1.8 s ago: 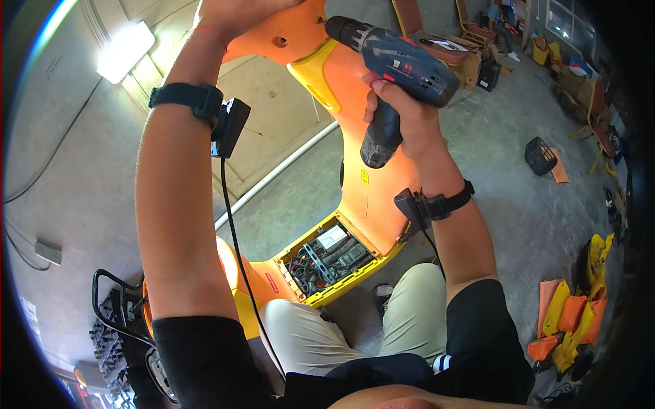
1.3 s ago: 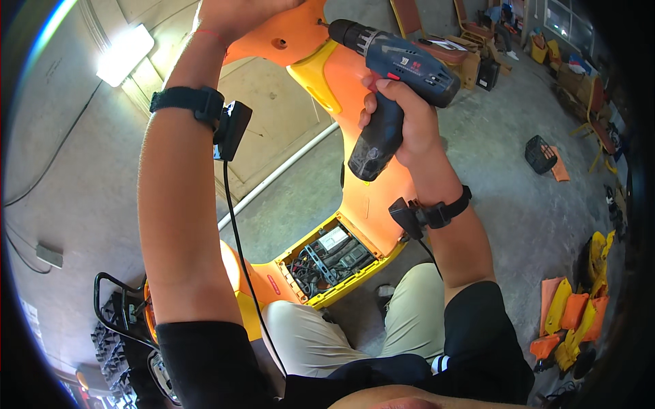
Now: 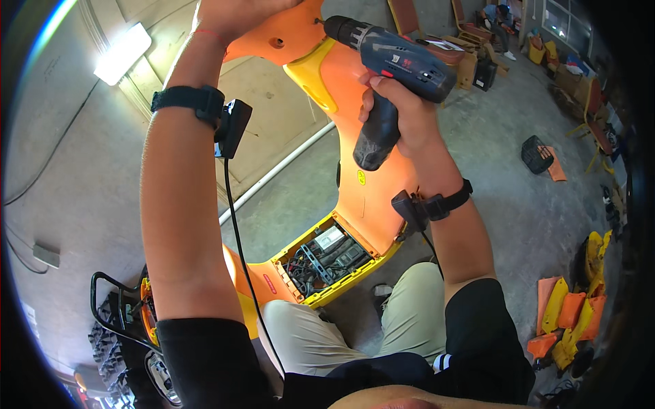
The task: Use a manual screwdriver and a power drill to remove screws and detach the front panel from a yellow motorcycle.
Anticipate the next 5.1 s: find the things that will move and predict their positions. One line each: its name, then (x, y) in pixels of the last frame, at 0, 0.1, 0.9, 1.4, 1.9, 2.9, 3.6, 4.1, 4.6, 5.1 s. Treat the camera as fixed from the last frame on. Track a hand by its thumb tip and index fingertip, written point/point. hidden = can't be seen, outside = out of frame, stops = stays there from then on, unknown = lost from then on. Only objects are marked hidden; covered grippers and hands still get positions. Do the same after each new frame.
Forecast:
blue cordless drill: (396, 70) (395, 68) (391, 67) (395, 68) (457, 121) (473, 204) (414, 232) (379, 262) (381, 260) (381, 266)
metal driver bit: (319, 21) (321, 21) (318, 22) (319, 22) (375, 41) (410, 118) (325, 199) (298, 225) (303, 219) (304, 217)
left hand: outside outside outside outside outside (390, 188)/(394, 133) (351, 176)/(366, 188) (315, 210)/(326, 221) (322, 210)/(333, 220) (321, 212)/(330, 226)
right hand: (376, 77)/(371, 74) (379, 73)/(372, 72) (376, 69)/(369, 75) (378, 68)/(371, 77) (469, 140)/(428, 136) (487, 226)/(437, 221) (410, 242)/(392, 235) (372, 285)/(362, 263) stops

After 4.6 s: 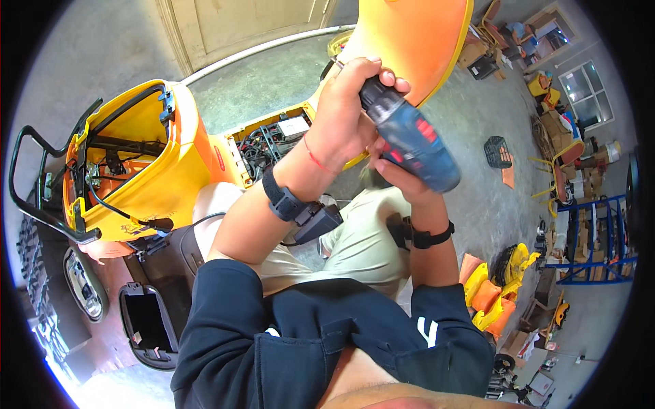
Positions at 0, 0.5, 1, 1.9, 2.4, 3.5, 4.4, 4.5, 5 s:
blue cordless drill: (411, 138) (409, 144) (410, 147) (408, 151) (410, 151) (492, 222) (434, 171) (456, 152) (367, 91)
metal driver bit: (339, 63) (340, 61) (343, 56) (336, 62) (344, 63) (379, 117) hidden hidden hidden
left hand: (377, 59)/(383, 73) (379, 58)/(383, 76) (378, 57)/(381, 74) (376, 63)/(377, 80) (380, 58)/(383, 78) (383, 102)/(387, 109) (415, 181)/(420, 163) (455, 194)/(443, 149) (366, 117)/(359, 91)
right hand: (381, 167)/(378, 140) (378, 165)/(378, 145) (381, 151)/(383, 136) (381, 163)/(378, 149) (385, 150)/(389, 130) (476, 225)/(481, 208) (436, 197)/(464, 165) (430, 184)/(455, 148) (393, 207)/(391, 206)

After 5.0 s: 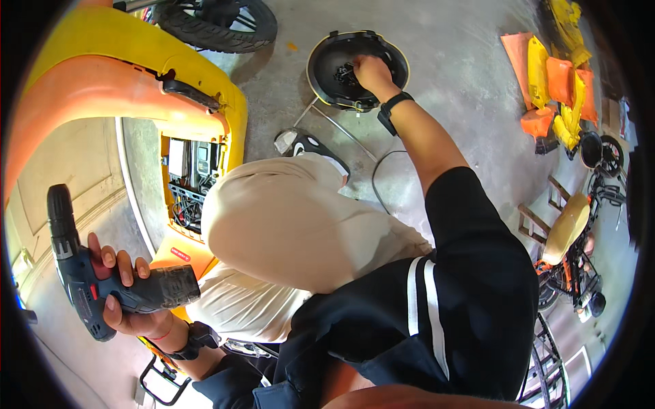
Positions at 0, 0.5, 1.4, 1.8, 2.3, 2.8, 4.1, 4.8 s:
blue cordless drill: (90, 278) (104, 285) (134, 358) (140, 356) (131, 350) (151, 342) (159, 337) (162, 344)
dark screwdriver bit: hidden hidden (112, 400) (116, 401) (81, 371) (60, 323) (66, 316) (71, 323)
left hand: (115, 302)/(94, 232) (129, 311)/(111, 243) (165, 380)/(148, 344) (169, 370)/(147, 345) (168, 369)/(123, 329) (178, 297)/(153, 294) (174, 284)/(153, 296) (186, 293)/(168, 293)
right hand: (355, 63)/(354, 61) (352, 59)/(354, 60) outside/(106, 401) (129, 395)/(111, 395) (95, 380)/(81, 363) (95, 377)/(101, 363) (106, 371)/(108, 364) (116, 385)/(117, 377)

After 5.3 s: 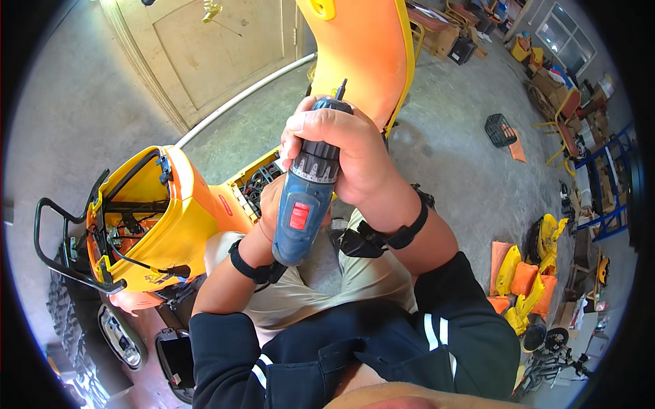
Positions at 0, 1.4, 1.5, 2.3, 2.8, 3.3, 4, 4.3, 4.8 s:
blue cordless drill: (307, 194) (316, 193) (316, 193) (316, 196) (311, 197) (320, 181) (335, 204) (328, 206) (320, 198)
dark screwdriver bit: (342, 89) (339, 90) (337, 90) (339, 92) (336, 92) (344, 89) (379, 123) (369, 145) (365, 150)
left hand: (321, 205)/(313, 194) (321, 192)/(316, 171) (321, 192)/(315, 172) (320, 189)/(316, 171) (314, 197)/(310, 177) (310, 186)/(307, 160) (330, 197)/(334, 174) (311, 186)/(314, 167) (300, 171)/(304, 158)
right hand: (302, 119)/(296, 125) (307, 119)/(299, 123) (307, 119)/(299, 123) (308, 121)/(302, 131) (300, 127)/(298, 128) (318, 111)/(313, 119) (376, 167)/(324, 127) (334, 188)/(335, 180) (318, 168)/(325, 164)

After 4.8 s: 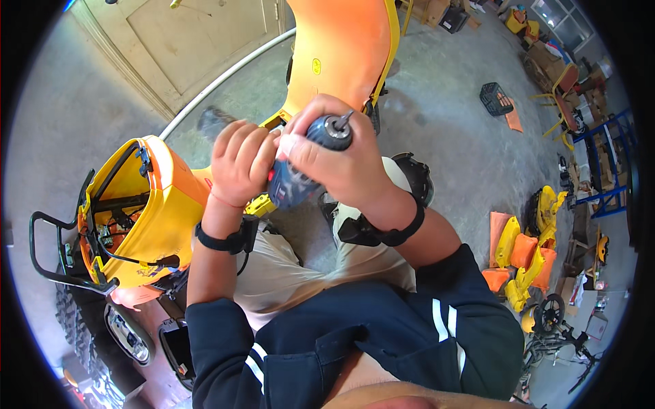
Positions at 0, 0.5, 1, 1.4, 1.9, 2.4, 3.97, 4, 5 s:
blue cordless drill: (297, 176) (309, 143) outside outside outside outside outside outside outside
dark screwdriver bit: (344, 119) (333, 56) outside outside outside outside outside stops
left hand: (276, 147)/(277, 133) (295, 143)/(294, 115) (386, 71)/outside unknown
right hand: (289, 144)/(297, 139) (397, 110)/(337, 67) outside outside outside outside outside outside outside

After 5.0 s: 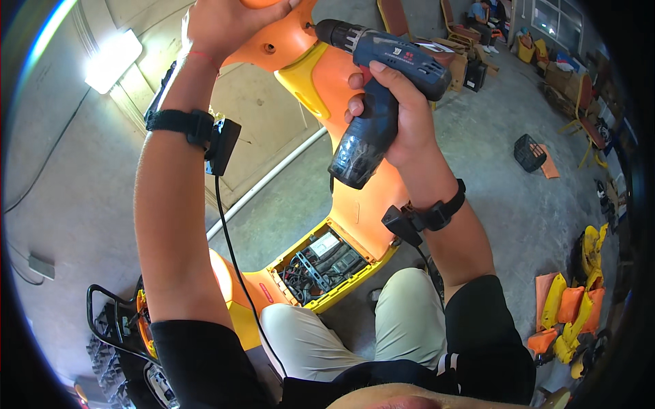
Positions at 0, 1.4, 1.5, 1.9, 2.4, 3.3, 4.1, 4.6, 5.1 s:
blue cordless drill: (387, 72) (389, 78) (388, 78) (390, 79) (391, 80) (392, 78) (399, 77) (437, 110) (452, 131)
dark screwdriver bit: (312, 26) (317, 28) (316, 27) (318, 28) (318, 28) hidden hidden (378, 39) (394, 47)
right hand: (377, 65)/(367, 65) (380, 71)/(368, 72) (380, 72)/(368, 73) (380, 74)/(374, 74) (381, 75)/(374, 74) (380, 74)/(372, 75) (391, 77)/(376, 72) (432, 109)/(416, 98) (446, 137)/(425, 116)

